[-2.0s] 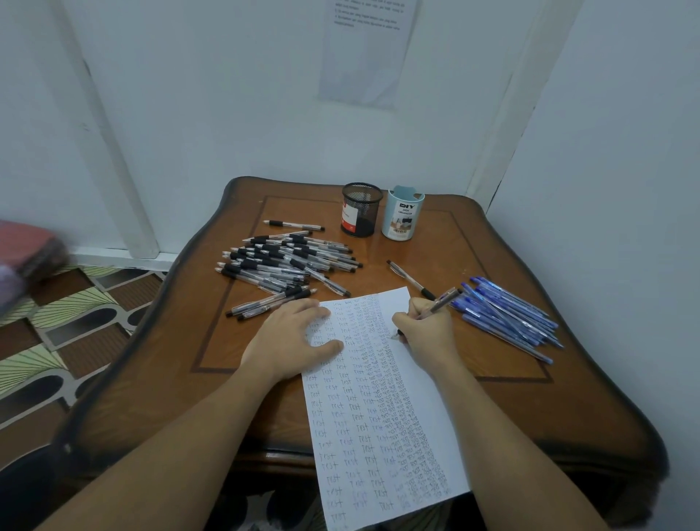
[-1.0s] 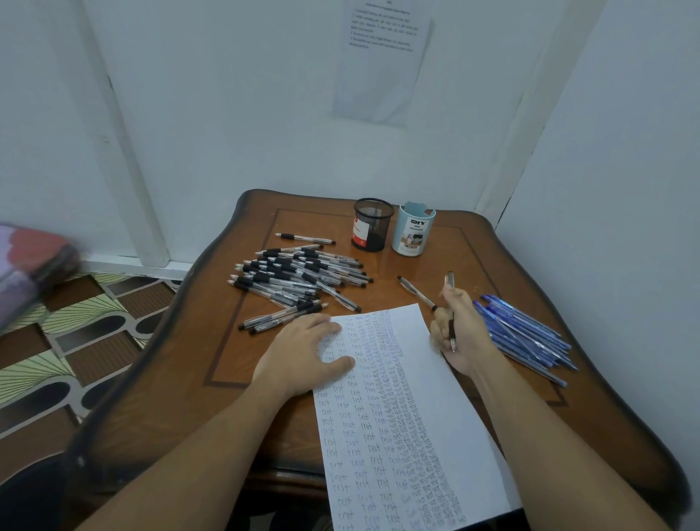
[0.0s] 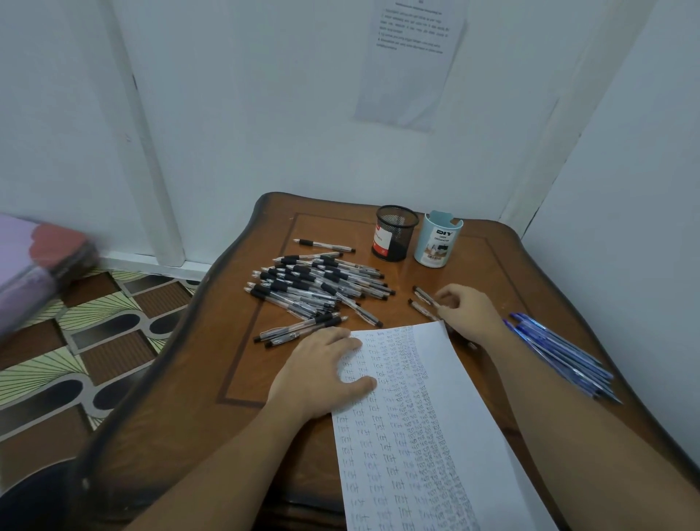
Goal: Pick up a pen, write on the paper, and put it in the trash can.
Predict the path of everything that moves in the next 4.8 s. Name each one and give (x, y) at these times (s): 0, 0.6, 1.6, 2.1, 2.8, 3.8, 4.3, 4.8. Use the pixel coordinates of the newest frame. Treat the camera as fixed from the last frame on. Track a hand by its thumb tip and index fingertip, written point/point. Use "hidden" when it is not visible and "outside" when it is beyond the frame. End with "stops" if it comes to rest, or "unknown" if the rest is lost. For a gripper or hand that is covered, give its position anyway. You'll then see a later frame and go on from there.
clear pen with black grip: (437, 308) (433, 295) stops
clear pen with black grip: (427, 312) (430, 297) stops
clear pen with black grip: (355, 308) (355, 308) (371, 302) (465, 325) (490, 342) (473, 360) stops
right hand: (435, 307)/(434, 298) (433, 302)/(430, 288) (382, 303)/(383, 305) (467, 276)/(459, 268) (458, 319)/(461, 343) (431, 365)/(453, 376) stops

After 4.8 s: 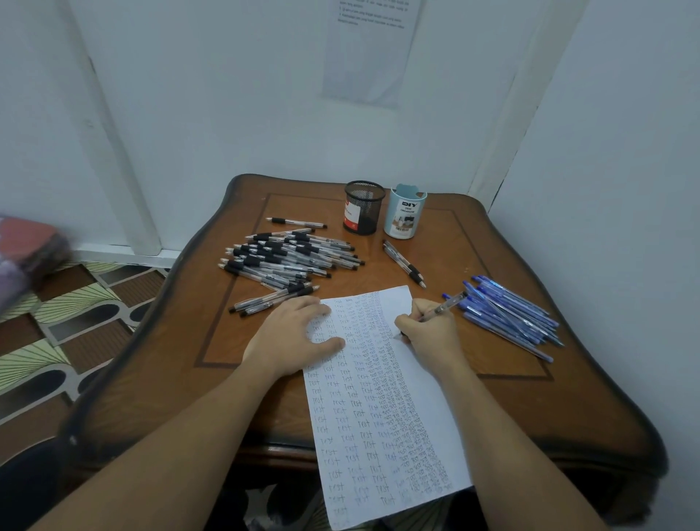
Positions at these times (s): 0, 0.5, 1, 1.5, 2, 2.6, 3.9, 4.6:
clear pen with black grip: (431, 314) (437, 311) (436, 304) (424, 254) (405, 253) (416, 264) stops
clear pen with black grip: (331, 259) (331, 259) (331, 259) (331, 259) (331, 259) (335, 258) (427, 310) (443, 304)
right hand: (399, 324)/(415, 330) (406, 317)/(417, 323) (435, 279)/(411, 289) (421, 261)/(420, 264) (407, 256)/(405, 253) (357, 261)/(354, 261) (424, 263)/(417, 257) (434, 273)/(426, 302)

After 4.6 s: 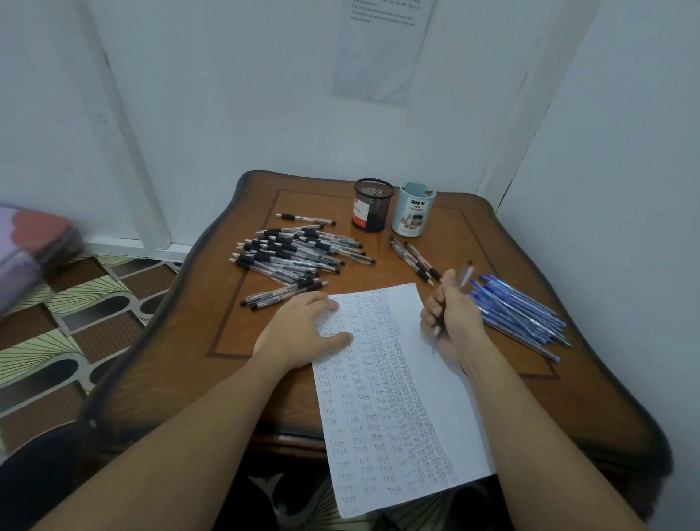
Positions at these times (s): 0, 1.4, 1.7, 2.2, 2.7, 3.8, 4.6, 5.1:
clear pen with black grip: (452, 301) (447, 315) (444, 311) (439, 312) (440, 313) (473, 310) (429, 296) (410, 253)
right hand: (443, 270)/(434, 299) (400, 310)/(412, 321) (405, 321)/(423, 324) (404, 325)/(422, 325) (405, 324)/(422, 325) (434, 304)/(443, 310) (426, 272)/(417, 297) (424, 264)/(425, 263)

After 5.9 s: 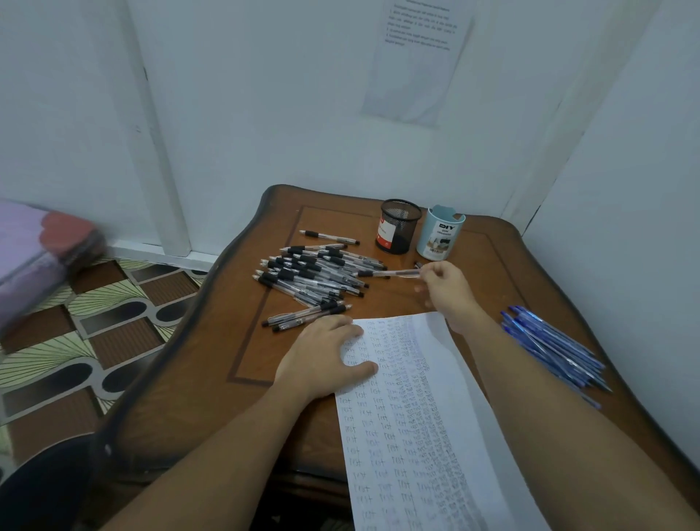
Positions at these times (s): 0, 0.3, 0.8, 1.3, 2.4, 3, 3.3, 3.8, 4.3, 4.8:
clear pen with black grip: (389, 274) (438, 307) (446, 322) (482, 330) (475, 350) (475, 350) (479, 348) (476, 350) (478, 348) (482, 341)
right hand: (425, 268)/(420, 270) (462, 270)/(455, 267) (444, 286)/(452, 261) (464, 301)/(433, 306) (430, 356)/(446, 362) (432, 356)/(448, 363) (435, 354)/(452, 360) (433, 355)/(448, 361) (435, 355)/(451, 361) (484, 314)/(454, 316)

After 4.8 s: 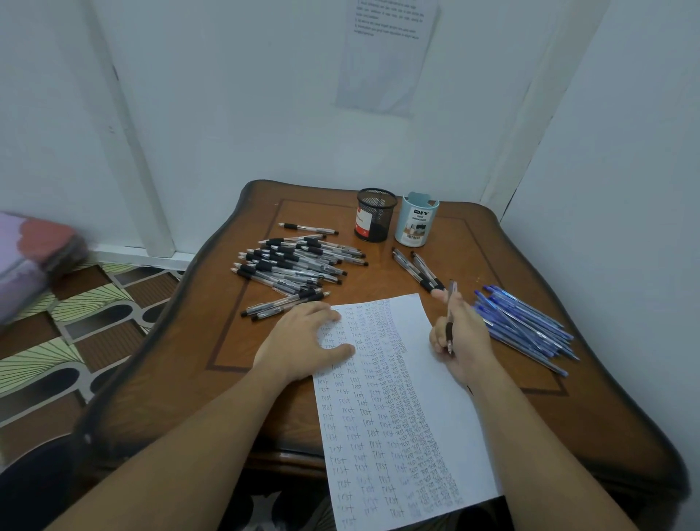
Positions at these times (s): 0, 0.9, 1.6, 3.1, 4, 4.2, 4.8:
clear pen with black grip: (451, 317) (417, 265) hidden hidden hidden hidden hidden
clear pen with black grip: (316, 275) (316, 275) (313, 274) (443, 315) (446, 331) stops
right hand: (454, 293)/(426, 296) (424, 269)/(424, 267) (332, 281)/(328, 275) (462, 279)/(418, 299) (407, 338)/(428, 345) stops

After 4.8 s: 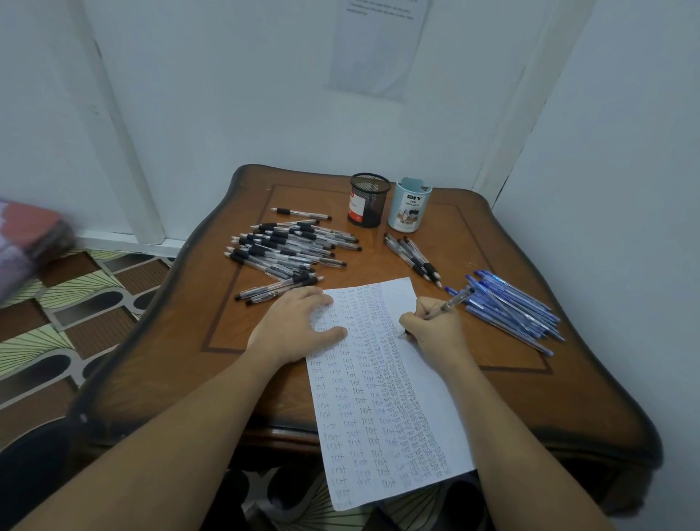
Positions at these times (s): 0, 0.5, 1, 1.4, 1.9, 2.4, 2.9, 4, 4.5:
clear pen with black grip: (439, 311) (440, 309) (473, 307) (435, 302) (404, 231) (378, 249) (385, 269) stops
clear pen with black grip: (320, 258) (320, 258) (320, 258) (320, 258) (320, 258) (320, 258) (327, 260) (440, 310) (413, 294)
right hand: (402, 322)/(422, 327) (404, 319)/(422, 325) (438, 295)/(443, 308) (436, 279)/(422, 295) (418, 250)/(414, 241) (394, 249)/(397, 237) (344, 260)/(341, 261) (419, 289)/(408, 273) (446, 274)/(409, 290)

